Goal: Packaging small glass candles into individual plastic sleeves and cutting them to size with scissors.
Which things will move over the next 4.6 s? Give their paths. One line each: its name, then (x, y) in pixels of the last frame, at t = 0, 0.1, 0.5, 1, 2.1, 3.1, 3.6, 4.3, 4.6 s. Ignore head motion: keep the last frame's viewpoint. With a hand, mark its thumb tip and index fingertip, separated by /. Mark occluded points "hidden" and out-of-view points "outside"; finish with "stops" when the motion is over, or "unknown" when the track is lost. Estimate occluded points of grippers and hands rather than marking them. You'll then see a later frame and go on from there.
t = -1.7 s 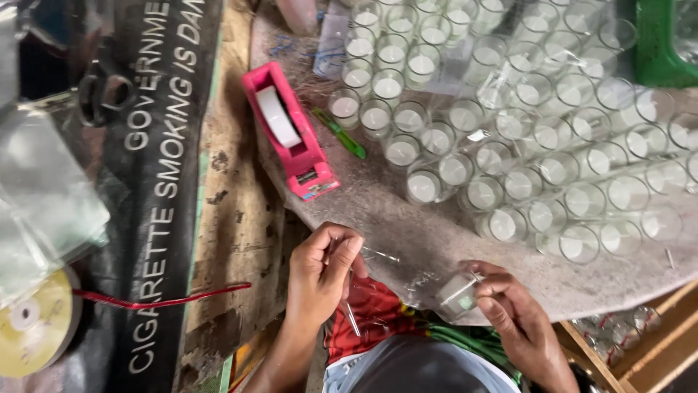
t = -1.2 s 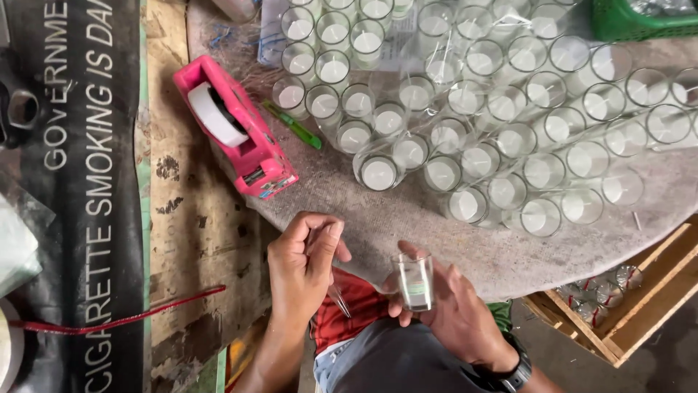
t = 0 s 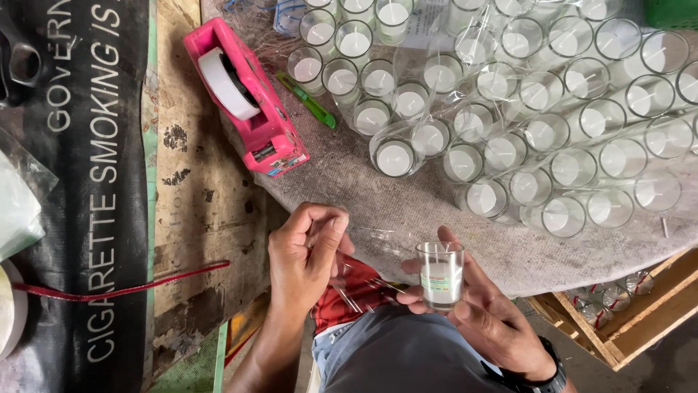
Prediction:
small glass candle: (441, 275) (441, 275) (440, 292) (460, 296) (424, 309) (428, 303) (498, 334) (486, 281) (489, 286)
clear plastic sleeve: (382, 265) (382, 266) (405, 296) (429, 279) (417, 299) (423, 292) (457, 284) (449, 254) (459, 257)
left hand: (343, 220)/(346, 222) (338, 222)/(341, 222) (213, 179)/(217, 180) (238, 139)/(210, 125) (443, 355)/(425, 344) (460, 387)/(462, 269) (369, 289)/(427, 274) (355, 245)/(376, 224) (378, 248)/(379, 240)
right hand: (456, 308)/(442, 231) (460, 310)/(445, 231) (464, 323)/(442, 250) (483, 328)/(459, 253) (447, 353)/(415, 263) (440, 333)/(440, 238) (540, 382)/(459, 274) (520, 284)/(454, 242) (530, 292)/(452, 248)

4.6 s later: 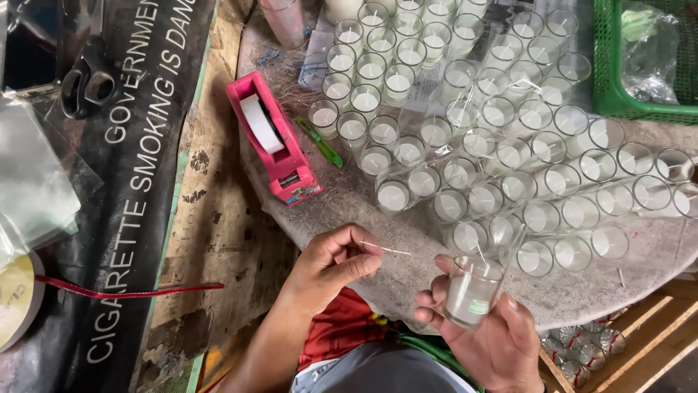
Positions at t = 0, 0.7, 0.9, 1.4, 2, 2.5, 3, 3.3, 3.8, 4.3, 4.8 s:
small glass candle: (472, 291) (452, 306) (457, 305) (449, 306) (451, 296) (457, 295) (454, 304) (459, 307) (460, 304) (456, 312) (450, 310)
clear plastic sleeve: (447, 271) (441, 273) (448, 273) (454, 281) (462, 272) (465, 273) (460, 284) (460, 286) (438, 283) (425, 283) (429, 287)
left hand: (378, 261)/(379, 255) (398, 257)/(389, 205) (409, 263)/(395, 200) (423, 275)/(410, 214) (440, 289)/(432, 224) (430, 289)/(418, 286) (419, 268)/(407, 272) (407, 266)/(396, 270) (365, 251)/(358, 257) (361, 243)/(352, 250) (374, 252)/(365, 255)
right hand: (505, 297)/(441, 263) (498, 309)/(432, 272) (486, 306)/(436, 277) (485, 307)/(441, 277) (454, 309)/(441, 259) (461, 313)/(449, 260) (486, 297)/(441, 273) (483, 311)/(441, 276) (483, 305)/(446, 280) (482, 309)/(453, 284) (487, 298)/(430, 265)

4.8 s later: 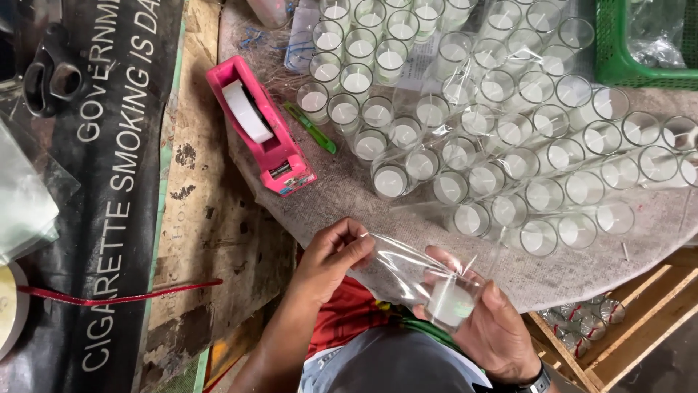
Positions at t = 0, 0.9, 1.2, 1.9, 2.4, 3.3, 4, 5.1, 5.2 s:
small glass candle: (453, 299) (455, 288) (455, 291) (437, 281) (441, 275) (456, 280) (464, 273) (445, 278) (445, 278)
clear plastic sleeve: (430, 275) (452, 265) (453, 262) (443, 252) (443, 246) (455, 250) (462, 244) (441, 247) (439, 248)
left hand: (371, 242)/(362, 245) (406, 255)/(393, 256) (409, 259)/(398, 258) (425, 271)/(411, 266) (425, 282)/(409, 280) (258, 174)/(253, 174) (289, 191)/(287, 191) (439, 290)/(410, 285) (436, 291)/(410, 286)
right hand: (491, 285)/(430, 253) (473, 292)/(449, 283) (483, 292)/(431, 258) (461, 297)/(428, 257) (444, 292)/(433, 249) (464, 300)/(444, 257) (472, 292)/(448, 250) (449, 299)/(438, 257) (445, 298)/(439, 259)

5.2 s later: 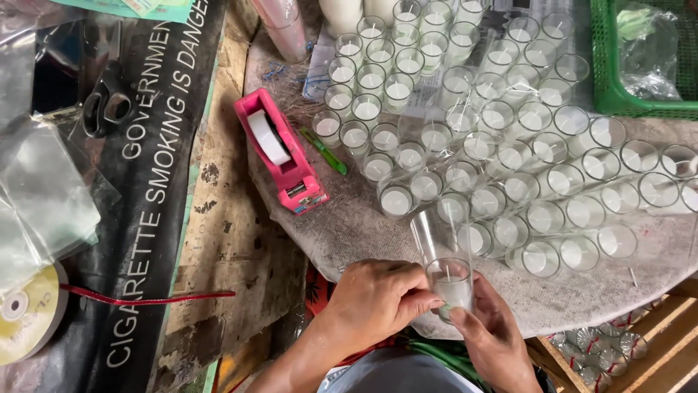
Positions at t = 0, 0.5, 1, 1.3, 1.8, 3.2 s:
small glass candle: (450, 288) (456, 283) (459, 282) (467, 288) (426, 312) (439, 103)
clear plastic sleeve: (445, 260) (450, 254) (451, 258) (458, 260) (416, 299) (441, 90)
left hand: (441, 298)/(417, 294) (446, 305)/(420, 298) (453, 301)/(426, 289) (460, 308)/(426, 286) (442, 346)/(440, 286) (367, 124)/(387, 132)
right hand: (452, 310)/(446, 273) (467, 295)/(453, 257) (473, 292)/(449, 257) (497, 283)/(452, 266) (458, 331)/(436, 257) (439, 305)/(429, 285)

